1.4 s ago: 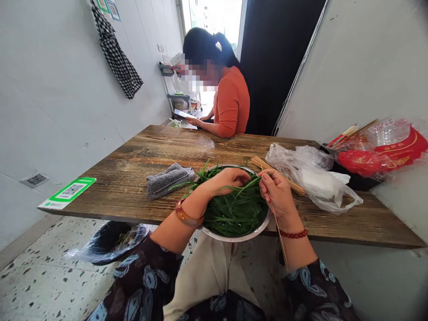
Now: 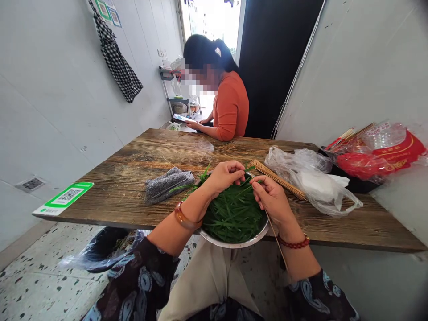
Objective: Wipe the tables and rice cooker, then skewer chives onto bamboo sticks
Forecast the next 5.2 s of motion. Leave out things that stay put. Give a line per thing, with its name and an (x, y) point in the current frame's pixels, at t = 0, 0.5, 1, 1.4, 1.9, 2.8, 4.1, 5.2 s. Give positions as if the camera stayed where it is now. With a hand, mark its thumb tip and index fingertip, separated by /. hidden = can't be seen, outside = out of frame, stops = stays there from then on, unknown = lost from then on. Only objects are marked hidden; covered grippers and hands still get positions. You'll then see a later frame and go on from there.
bamboo skewer: (272, 225) (271, 224) (270, 225) (271, 225) (273, 226) (275, 231) (277, 232) (281, 238)
small bunch of green chives: (241, 182) (242, 182) (242, 181) (242, 182) (244, 182) (246, 188) (250, 189) (249, 186)
left hand: (246, 173)/(245, 173) (247, 175)/(248, 174) (246, 175)/(248, 172) (246, 175)/(249, 173) (246, 176)/(250, 173) (251, 184)/(257, 186) (240, 183)/(241, 185) (247, 178)/(247, 177)
right hand: (253, 183)/(251, 184) (252, 183)/(248, 180) (251, 183)/(247, 180) (251, 183)/(248, 181) (253, 183)/(256, 165) (256, 180)/(258, 176) (261, 179)/(260, 178) (259, 186)/(257, 184)

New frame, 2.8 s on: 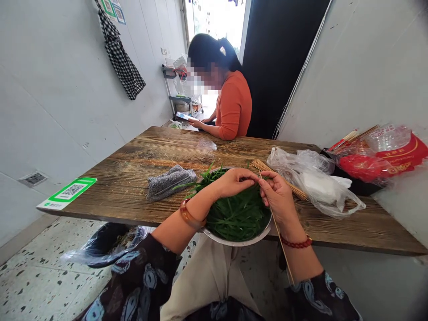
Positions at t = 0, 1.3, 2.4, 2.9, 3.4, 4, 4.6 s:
bamboo skewer: (278, 230) (280, 231) (284, 237) stops
left hand: (254, 183)/(260, 186) (243, 182)/(244, 184) (250, 177)/(250, 176) (252, 178)/(253, 176) stops
right hand: (260, 179)/(261, 175) (264, 179)/(263, 177) (262, 185)/(260, 183) (259, 187)/(255, 181) stops

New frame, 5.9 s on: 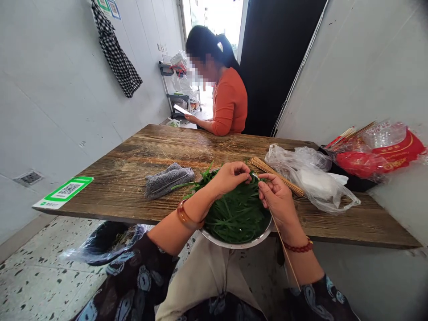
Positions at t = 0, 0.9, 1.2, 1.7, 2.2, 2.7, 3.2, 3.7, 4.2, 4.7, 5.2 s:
bamboo skewer: (278, 232) (277, 230) (277, 230) (278, 232) (278, 232) (278, 235) (275, 231) (271, 224) (271, 224) (275, 228) (277, 226)
left hand: (251, 177)/(250, 177) (249, 178)/(250, 174) (248, 178)/(250, 175) (248, 178)/(254, 176) (249, 179)/(258, 156) (251, 185)/(264, 165) (260, 184)/(258, 195) (248, 175)/(246, 180) (251, 167)/(248, 173) (255, 176)/(254, 176) (248, 176)/(252, 175)
right hand: (259, 182)/(258, 178) (253, 186)/(249, 179) (253, 186)/(248, 179) (254, 184)/(252, 176) (253, 184)/(255, 169) (255, 183)/(256, 177) (256, 183)/(257, 180) (253, 185)/(253, 176) (252, 185)/(248, 182) (254, 184)/(256, 173) (264, 180)/(263, 177)

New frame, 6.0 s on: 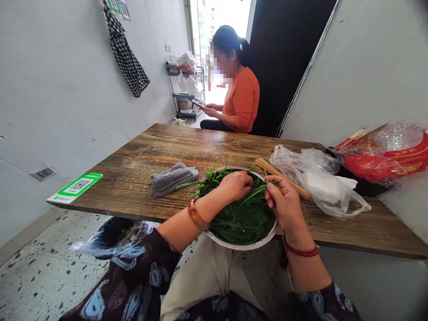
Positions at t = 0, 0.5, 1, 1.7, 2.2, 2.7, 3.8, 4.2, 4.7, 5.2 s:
small bunch of green chives: (256, 191) (254, 186) (254, 186) (251, 182) (250, 182) (251, 182) (252, 183) (253, 184) (256, 189) (258, 198)
left hand: (249, 188)/(250, 190) (249, 180)/(250, 180) (250, 180)/(248, 184) (252, 176)/(253, 172) (254, 173)/(253, 171) (254, 173)/(252, 171) (251, 173)/(253, 173) (252, 175)/(257, 176) (258, 183)/(263, 185) (248, 180)/(255, 181)
right hand: (266, 184)/(265, 180) (264, 184)/(261, 179) (264, 184)/(261, 179) (261, 185)/(257, 179) (259, 186)/(253, 178) (259, 186)/(253, 177) (259, 185)/(263, 167) (260, 185)/(264, 167) (263, 183)/(263, 176) (273, 184)/(274, 182)

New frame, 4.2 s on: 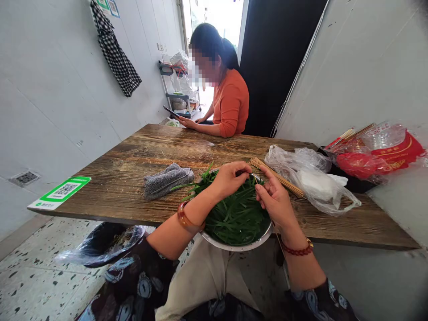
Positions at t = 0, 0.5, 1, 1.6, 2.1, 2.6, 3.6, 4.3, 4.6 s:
small bunch of green chives: (249, 185) (251, 189) (254, 198) (253, 197) (253, 189) (253, 189) (250, 185) stops
left hand: (247, 175)/(252, 176) (253, 183)/(259, 185) (244, 180)/(250, 181) (248, 193)/(250, 196) (243, 174)/(246, 172) (247, 175)/(245, 177) (250, 175)/(251, 176) (249, 175)/(253, 174) (248, 174)/(252, 172)
right hand: (255, 185)/(259, 167) (259, 183)/(258, 176) (268, 184)/(269, 181) (267, 184)/(267, 181) (263, 183)/(263, 179) (264, 182)/(263, 179) (260, 183)/(258, 178) (258, 185)/(253, 174) (257, 185)/(253, 174)

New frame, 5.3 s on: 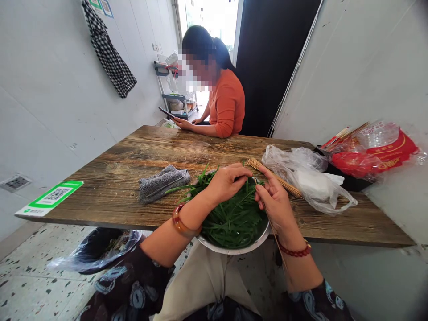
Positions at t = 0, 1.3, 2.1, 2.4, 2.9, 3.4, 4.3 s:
small bunch of green chives: (247, 186) (251, 197) (249, 190) (246, 186) stops
left hand: (245, 178)/(253, 179) (249, 195)/(256, 189) (246, 174)/(244, 180) (245, 179)/(247, 186) (246, 177)/(246, 176) (244, 175)/(247, 174) (244, 177)/(249, 174)
right hand: (256, 185)/(258, 169) (266, 184)/(267, 181) (258, 184)/(258, 179) (255, 186)/(251, 180) (251, 188)/(246, 181) (251, 188)/(246, 179) (251, 187)/(253, 169)

